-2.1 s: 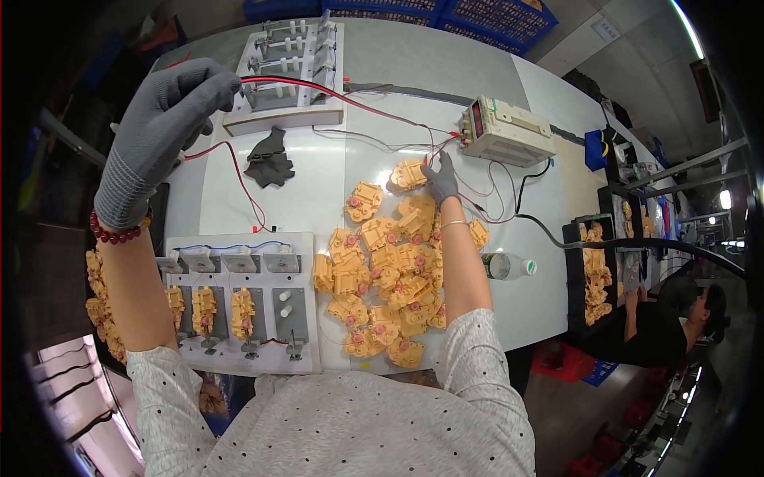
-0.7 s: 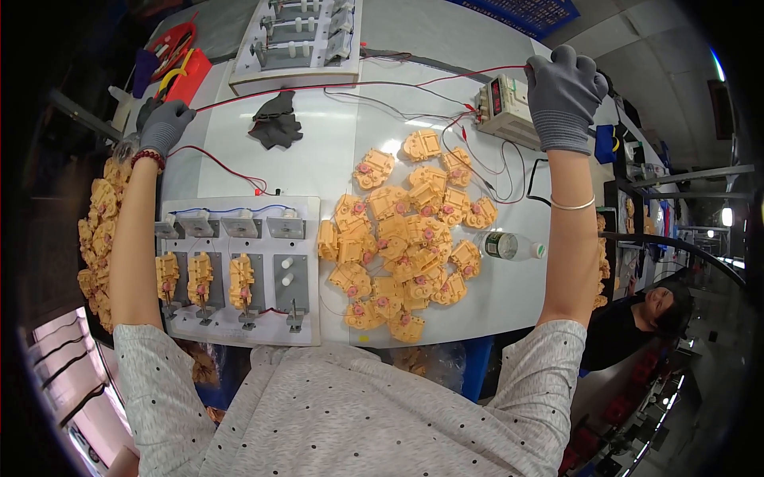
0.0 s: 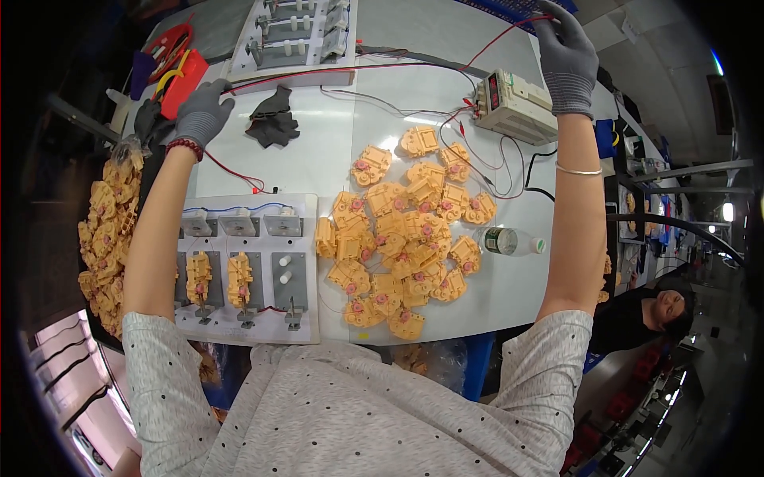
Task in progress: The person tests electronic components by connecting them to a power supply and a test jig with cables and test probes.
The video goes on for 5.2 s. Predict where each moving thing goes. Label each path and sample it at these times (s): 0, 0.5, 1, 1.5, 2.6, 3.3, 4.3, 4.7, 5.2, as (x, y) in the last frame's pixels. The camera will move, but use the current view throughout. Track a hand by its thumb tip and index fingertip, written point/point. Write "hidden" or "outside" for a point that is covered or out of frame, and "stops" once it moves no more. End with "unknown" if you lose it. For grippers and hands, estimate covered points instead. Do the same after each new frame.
red and black twin cable with alligator clips: (316, 72) (291, 107) (376, 70) (383, 66) (341, 84) (402, 76) (345, 84) (371, 75) (440, 71)
thin test lead with red alligator clip: (495, 173) (495, 173) (467, 141) (450, 134) (333, 191) (404, 252) (393, 252) (394, 225) (397, 222)
left hand: (229, 100)/(224, 86) (424, 53)/(410, 24) outside outside outside (432, 24)/(428, 36) (415, 126)/(417, 130) (435, 98)/(443, 103) (439, 71)/(435, 84)
right hand: (546, 18)/(548, 4) (416, 60)/(417, 17) (487, 121)/(491, 113) (502, 108)/(503, 115) (396, 150)/(388, 158) (460, 227)/(443, 219) (417, 232)/(407, 236) (432, 146)/(443, 126) (479, 125)/(467, 123)

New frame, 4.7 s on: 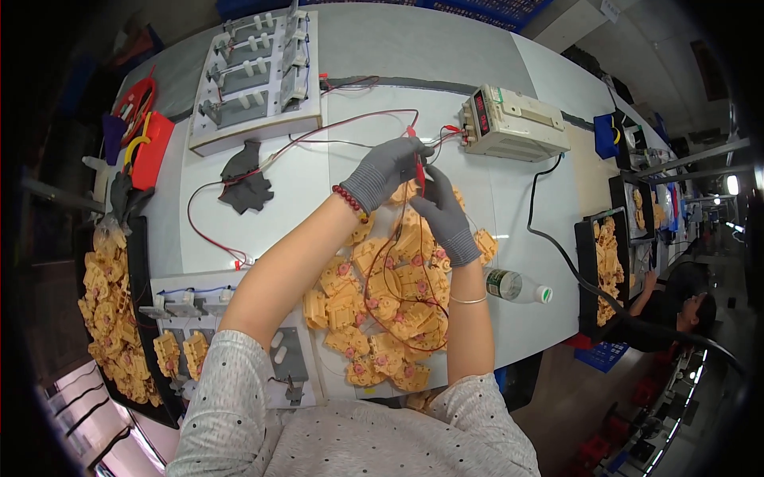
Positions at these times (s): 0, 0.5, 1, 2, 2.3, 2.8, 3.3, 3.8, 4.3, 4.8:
red and black twin cable with alligator clips: (334, 124) (413, 109) (348, 110) (441, 137) (422, 161) (366, 305) (373, 337) (432, 405) (362, 454) outside
thin test lead with red alligator clip: (388, 280) (390, 280) (372, 284) (366, 221) (361, 166) (363, 141) (379, 110) (374, 108) (361, 169) (361, 169)
left hand: (413, 139)/(422, 143) (411, 110)/(408, 125) (600, 27)/(591, 31) (415, 129)/(441, 148) (335, 36)/(353, 52) (359, 20)/(355, 31) outside (144, 11)/(164, 13) (246, 99)/(234, 76) (366, 368)/(357, 339)
right hand: (416, 198)/(426, 169) (467, 167)/(453, 165) (376, 186)/(359, 188) (406, 66)/(384, 58) (461, 137)/(476, 71) (451, 357)/(434, 349) (461, 362)/(443, 358) (499, 424)/(493, 411) outside outside

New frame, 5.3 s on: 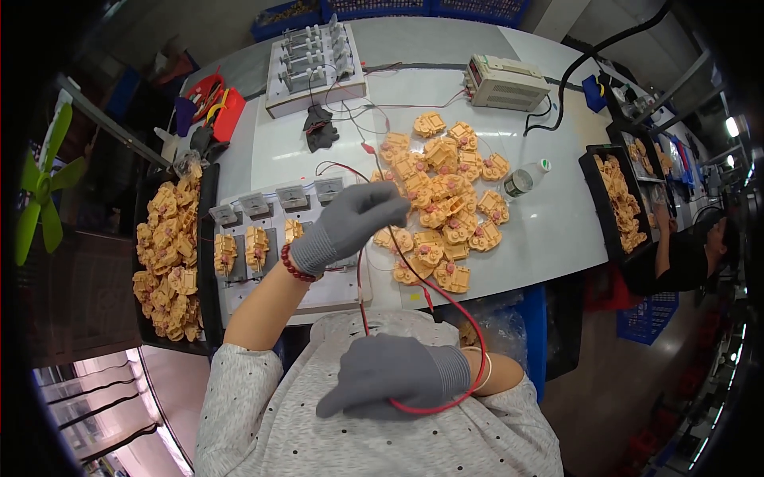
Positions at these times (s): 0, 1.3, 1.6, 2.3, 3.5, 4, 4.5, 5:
red and black twin cable with alligator clips: (460, 396) (382, 226) (411, 164) (410, 121) (364, 168) (413, 172) (448, 177) (473, 180)
left hand: (409, 205)/(406, 225) (160, 88)/(169, 90) (169, 67)/(189, 62) (216, 29)/(266, 24) (290, 107)/(306, 112) (461, 254)/(453, 242) (472, 244)/(460, 226) (358, 156)/(349, 152)
right hand: (366, 427)/(325, 418) (515, 374)/(502, 369) (536, 331)/(524, 329) (465, 218)/(406, 233) (590, 123)/(576, 112) unknown

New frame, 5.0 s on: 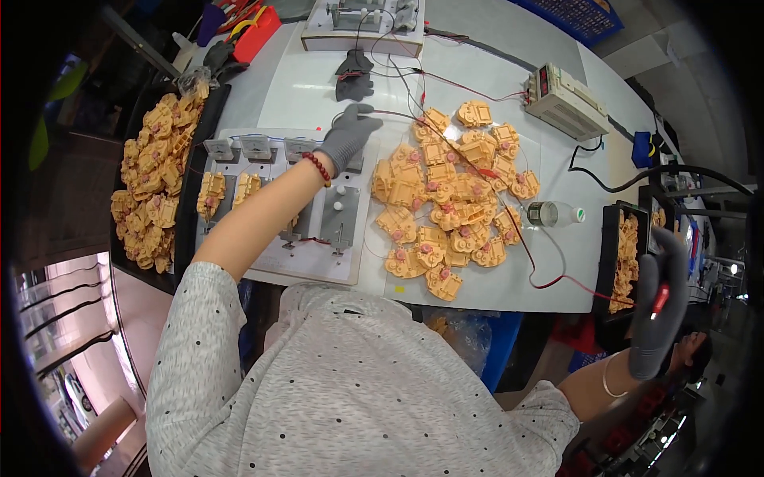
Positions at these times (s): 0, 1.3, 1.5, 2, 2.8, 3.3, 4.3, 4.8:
red and black twin cable with alligator clips: (507, 215) (439, 128) (438, 124) (437, 125) (439, 124) stops
thin test lead with red alligator clip: (454, 83) (429, 65) (431, 64) (428, 67) (432, 65) (435, 78) stops
left hand: (383, 127)/(373, 117) (403, 82)/(394, 84) (410, 77)/(401, 81) (402, 76)/(396, 80) (400, 72)/(395, 77) (406, 77)/(401, 84) (412, 89)/(406, 93) (414, 90)/(408, 94)
right hand: (648, 258)/(655, 232) (425, 90)/(421, 89) (425, 85)/(423, 83) (424, 85)/(424, 84) (469, 58)/(481, 55) (421, 95)/(424, 105) (434, 111)/(448, 110) (435, 114)/(450, 113)

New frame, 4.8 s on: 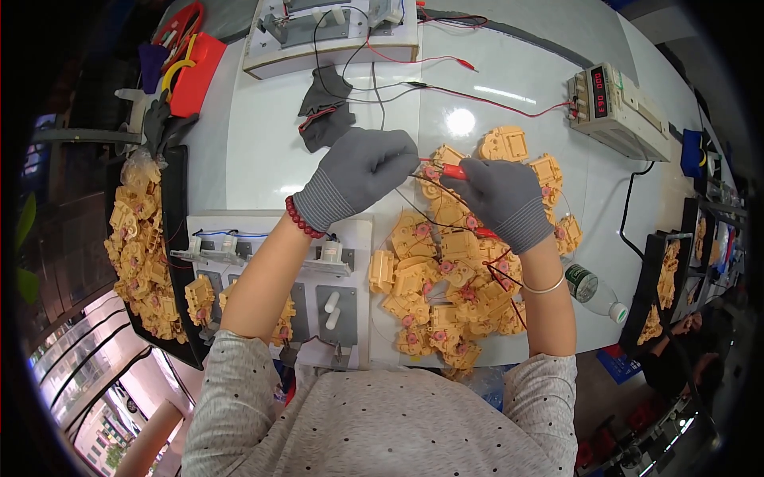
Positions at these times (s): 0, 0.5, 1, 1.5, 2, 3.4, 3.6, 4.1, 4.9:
red and black twin cable with alligator clips: (460, 203) (472, 227) (464, 197) (447, 167) (456, 172) (462, 190) (458, 186) (432, 183) (475, 210)
left hand: (412, 162)/(404, 164) (416, 167)/(410, 167) (333, 159)/(331, 141) (284, 363)/(278, 361) (304, 336)/(300, 333) (306, 333)/(300, 329) (304, 335)/(299, 330) (304, 340)/(298, 332) (304, 351)/(296, 346)
right hand: (450, 184)/(474, 179) (443, 188)/(469, 186) (487, 137)/(491, 129) (473, 195)/(479, 184) (466, 246)/(474, 231) (472, 276)/(474, 277) (466, 274)/(466, 276) (466, 167)/(454, 161) (569, 119)/(570, 120)

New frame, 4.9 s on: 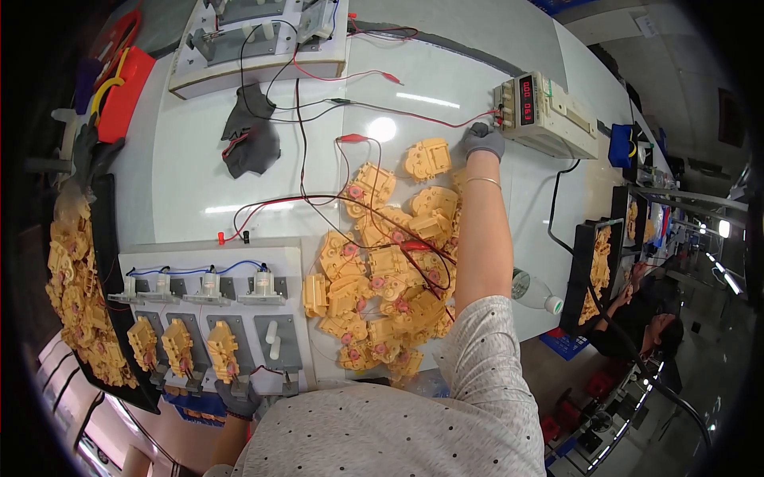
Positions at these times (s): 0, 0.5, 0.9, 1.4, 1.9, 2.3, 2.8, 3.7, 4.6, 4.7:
left hand: (251, 380)/(243, 376) (253, 378)/(244, 373) (257, 375)/(248, 369) (247, 375)/(240, 371) (251, 363)/(246, 362) (250, 362)/(247, 360) (227, 380)/(215, 376) (251, 340)/(243, 322) (254, 343)/(249, 330) (254, 344)/(247, 332)
right hand: (492, 125)/(493, 126) (493, 120)/(493, 116) (496, 119)/(494, 120) (380, 289)/(377, 268) (318, 356)/(324, 337) (322, 356)/(329, 337) (293, 391)/(298, 367) (249, 370)/(244, 362) (256, 365)/(258, 358) (257, 365)/(259, 357)

